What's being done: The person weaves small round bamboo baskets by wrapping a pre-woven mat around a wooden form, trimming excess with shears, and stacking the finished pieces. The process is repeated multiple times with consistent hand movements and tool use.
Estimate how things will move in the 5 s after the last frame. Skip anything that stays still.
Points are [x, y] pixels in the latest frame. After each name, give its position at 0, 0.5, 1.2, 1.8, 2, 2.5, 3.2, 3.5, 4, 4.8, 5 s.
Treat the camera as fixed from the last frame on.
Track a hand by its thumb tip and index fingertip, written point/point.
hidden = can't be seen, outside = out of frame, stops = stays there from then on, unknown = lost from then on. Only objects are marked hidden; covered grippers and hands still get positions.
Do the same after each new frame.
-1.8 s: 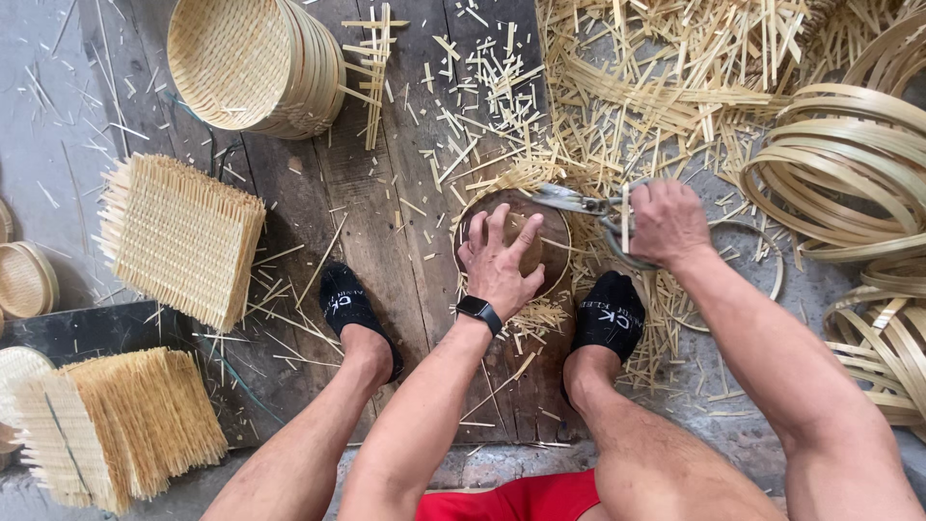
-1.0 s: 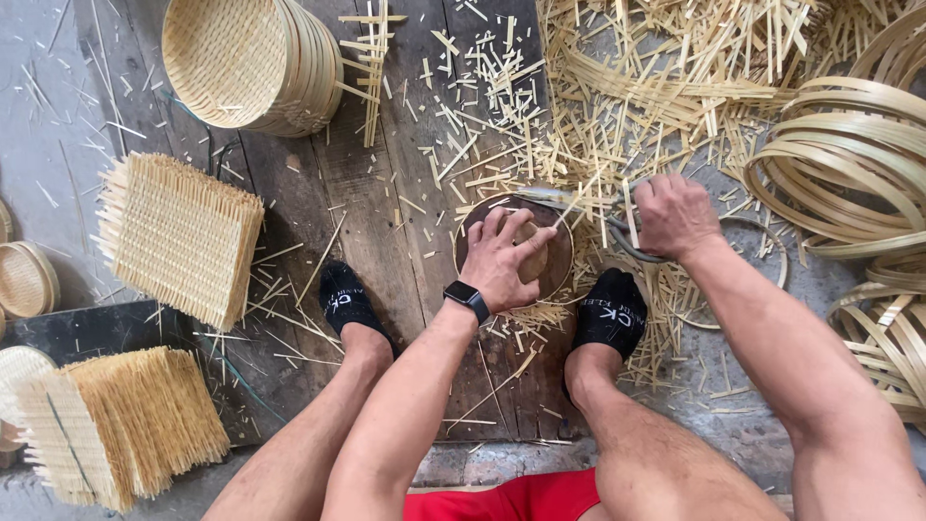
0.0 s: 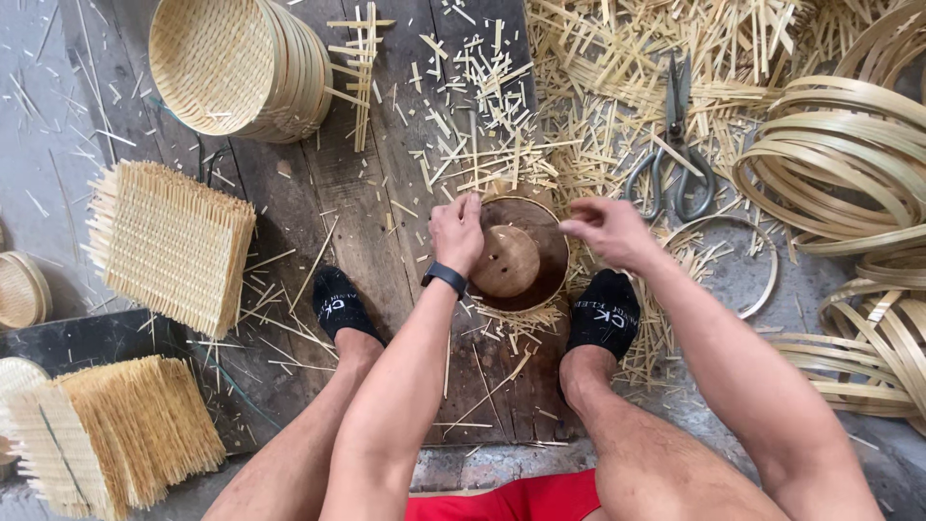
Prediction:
round dark wooden form: [511, 255] [527, 257] [522, 259] [514, 249] [515, 248] [529, 252] [532, 251] [530, 260] [598, 273] [529, 262] [535, 260]
small round bamboo basket: [511, 255] [527, 258] [522, 260] [515, 250] [515, 247] [512, 242] [520, 239] [517, 247] [452, 232] [201, 47] [212, 45]
left hand: [475, 198]/[468, 196] [515, 202]/[505, 196] [480, 231]/[472, 225] [494, 288]/[494, 278] [500, 288]/[496, 280] [503, 277]/[482, 231] [515, 255]/[501, 223] [499, 276]/[490, 244] [410, 197]/[387, 200] [267, 96]/[266, 80] [276, 99]/[275, 80]
right hand: [565, 228]/[572, 208] [558, 228]/[568, 221] [568, 252]/[575, 247] [559, 268]/[556, 274] [559, 265]/[558, 273] [516, 290]/[558, 205] [523, 288]/[565, 217] [542, 259]/[533, 249] [649, 265]/[611, 253] [616, 232]/[585, 237] [623, 235]/[591, 244]

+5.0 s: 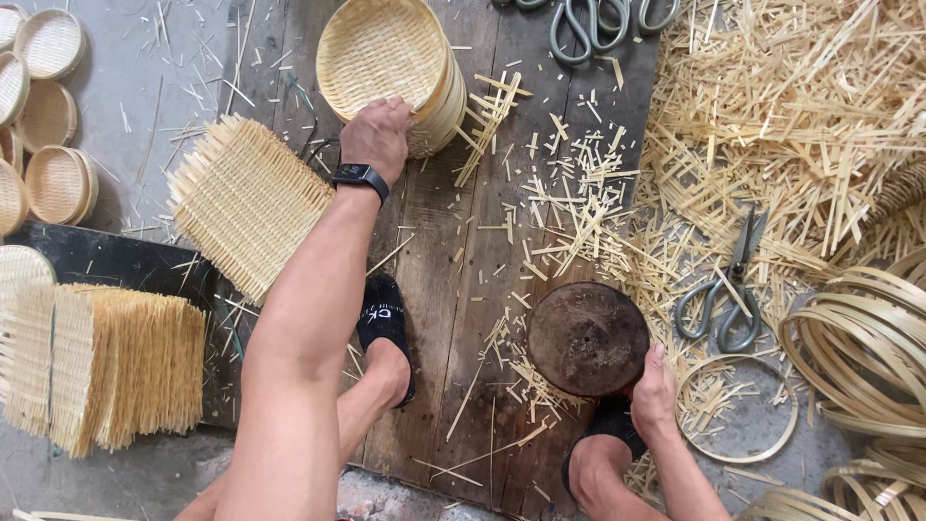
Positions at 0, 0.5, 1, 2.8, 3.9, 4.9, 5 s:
round dark wooden form: [587, 339] [587, 338] [565, 314] [557, 315] hidden hidden hidden
woven bamboo mat / basket: [249, 205] [249, 205] [249, 205] [447, 215] [518, 292] [555, 299] [555, 299]
thin bamboo hoop: [738, 408] [738, 408] [738, 408] [738, 408] [738, 408] [660, 359] [650, 342]
left hand: [408, 117]/[413, 102] [400, 120]/[412, 105] [398, 147]/[383, 100] [465, 327]/[462, 285] [478, 285]/[462, 266] [595, 264]/[608, 289] [577, 269]/[585, 295]
right hand: [662, 343]/[624, 340] [657, 344]/[625, 339] [604, 337]/[592, 322] [649, 334]/[623, 323] [676, 346]/[680, 344] [783, 445]/[773, 430] [830, 367]/[779, 362]

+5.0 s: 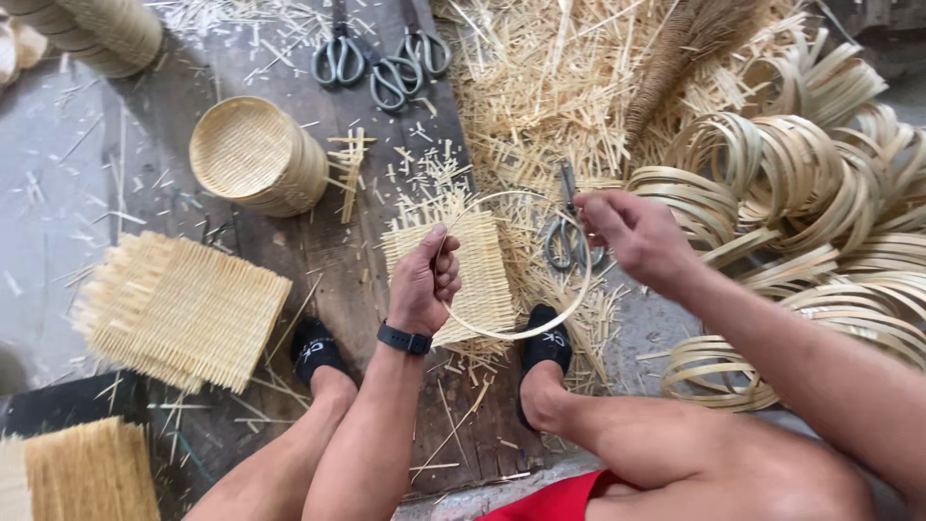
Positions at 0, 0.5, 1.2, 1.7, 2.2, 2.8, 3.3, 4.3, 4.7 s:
thin bamboo hoop: [514, 265] [485, 295] [429, 240] [423, 241] [487, 345] [508, 333] [457, 284] stops
left hand: [437, 230]/[453, 248] [413, 239]/[413, 265] [357, 275]/[384, 296] [345, 271]/[370, 293] [396, 246]/[441, 291] [414, 262]/[453, 294] [381, 251]/[391, 273] [398, 278]/[393, 276] [406, 286]/[397, 281]
right hand: [588, 209]/[570, 225] [522, 216]/[531, 248] [504, 249]/[483, 272] [496, 274]/[471, 293] [429, 316]/[425, 300] [453, 289]/[459, 273] [509, 232]/[496, 255] [498, 267]/[502, 260] [498, 269]/[505, 263]

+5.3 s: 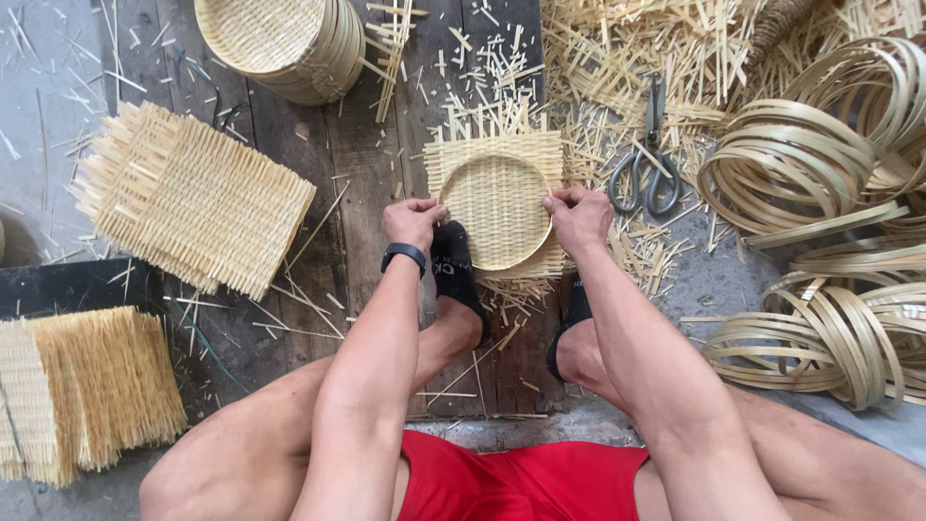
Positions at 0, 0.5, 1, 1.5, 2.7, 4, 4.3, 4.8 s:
large metal shears: [650, 151] [650, 151] [650, 151] [650, 151] [648, 150] [613, 233] [601, 234] [605, 214]
round dark wooden form: hidden hidden hidden hidden [500, 212] [508, 211] [521, 208] [521, 210]
woven bamboo mat / basket: [495, 203] [495, 203] [513, 188] [501, 204] [502, 208] [511, 209] [524, 205] [525, 207]
thin bamboo hoop: [495, 211] [495, 213] [509, 216] [502, 217] [498, 214] [508, 214] [521, 210] [521, 212]
left hand: [446, 204]/[436, 196] [446, 208]/[436, 202] [496, 163]/[495, 159] [496, 161]/[493, 163] [520, 235]/[472, 196] [535, 236]/[501, 184] [557, 229]/[513, 186] [548, 237]/[518, 184]
right hand: [547, 200]/[556, 192] [547, 205]/[556, 198] [478, 256]/[468, 215] [504, 163]/[502, 154] [619, 191]/[658, 174] [596, 260]/[625, 254] [603, 257]/[633, 247] [624, 225]/[637, 219]

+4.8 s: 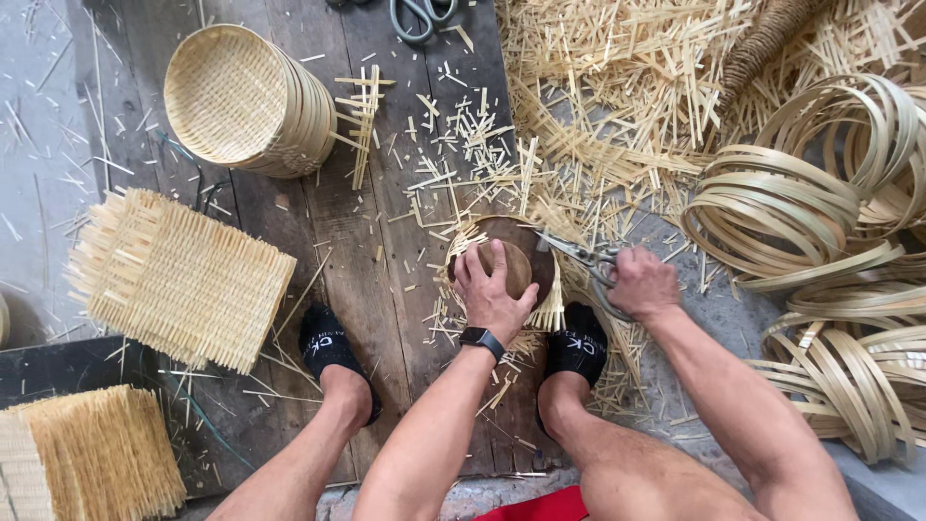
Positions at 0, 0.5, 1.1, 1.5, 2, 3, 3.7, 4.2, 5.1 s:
large metal shears: [590, 260] [588, 250] [570, 244] [564, 242] [576, 243] [568, 242] [561, 245] [568, 252] [607, 227]
round dark wooden form: [503, 263] [508, 269] [498, 264] [497, 266] [496, 272] [491, 275] [485, 278] [491, 278] [497, 293]
woven bamboo mat / basket: [503, 266] [507, 271] [498, 265] [497, 267] [496, 274] [491, 277] [485, 279] [491, 280] [497, 291]
thin bamboo hoop: [503, 265] [507, 270] [498, 265] [497, 267] [496, 274] [491, 277] [485, 279] [491, 280] [497, 291]
left hand: [534, 288]/[498, 239] [521, 306]/[516, 248] [524, 285]/[486, 237] [520, 291]/[488, 236] [509, 302]/[499, 237] [529, 295]/[488, 235] [515, 314]/[502, 243] [507, 321]/[518, 262] [501, 232]/[491, 230]
right hand: [612, 267]/[625, 260] [604, 263]/[628, 249] [595, 257]/[610, 244] [587, 259]/[607, 242] [598, 245]/[615, 241] [590, 254]/[610, 235] [589, 246]/[599, 241] [589, 251]/[608, 243] [546, 271]/[552, 263]

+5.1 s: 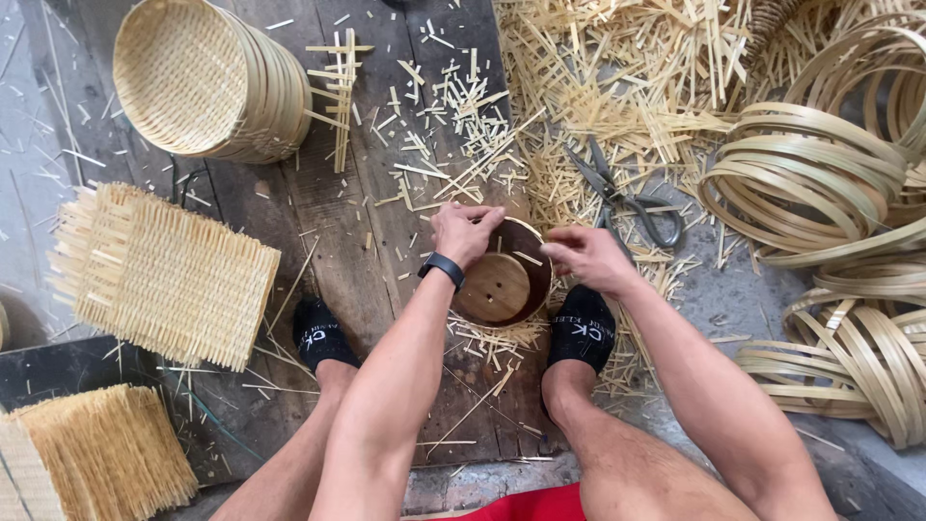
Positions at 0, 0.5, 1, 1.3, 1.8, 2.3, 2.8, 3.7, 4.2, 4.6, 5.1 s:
round dark wooden form: [498, 275] [499, 273] [495, 274] [490, 265] [498, 282] [591, 278] [525, 284] [518, 281] stops
woven bamboo mat / basket: [498, 272] [498, 271] [496, 271] [494, 261] [498, 253] [455, 241] [438, 188] [197, 67] [215, 67] [246, 73] [249, 78]
thin bamboo hoop: [498, 272] [498, 271] [496, 271] [494, 261] [498, 253] [455, 241] [438, 188] [197, 67] [215, 67] [246, 73] [249, 78]
left hand: [500, 209]/[489, 206] [441, 197]/[441, 199] [449, 253]/[444, 249] [470, 290]/[473, 288] [474, 283]/[467, 252] [424, 228]/[395, 215] [439, 258]/[451, 241] [239, 121]/[226, 103] [133, 113]/[139, 106] [162, 107]/[168, 90] [160, 127]/[207, 104]
right hand: [550, 250]/[556, 240] [540, 261]/[548, 256] [547, 267]/[544, 266] [540, 282]/[539, 285] [504, 286]/[537, 236] [651, 277]/[607, 251] [568, 284]/[554, 264] [608, 239]/[620, 224] [256, 12]/outside [286, 6]/[286, 19] outside/[294, 41]

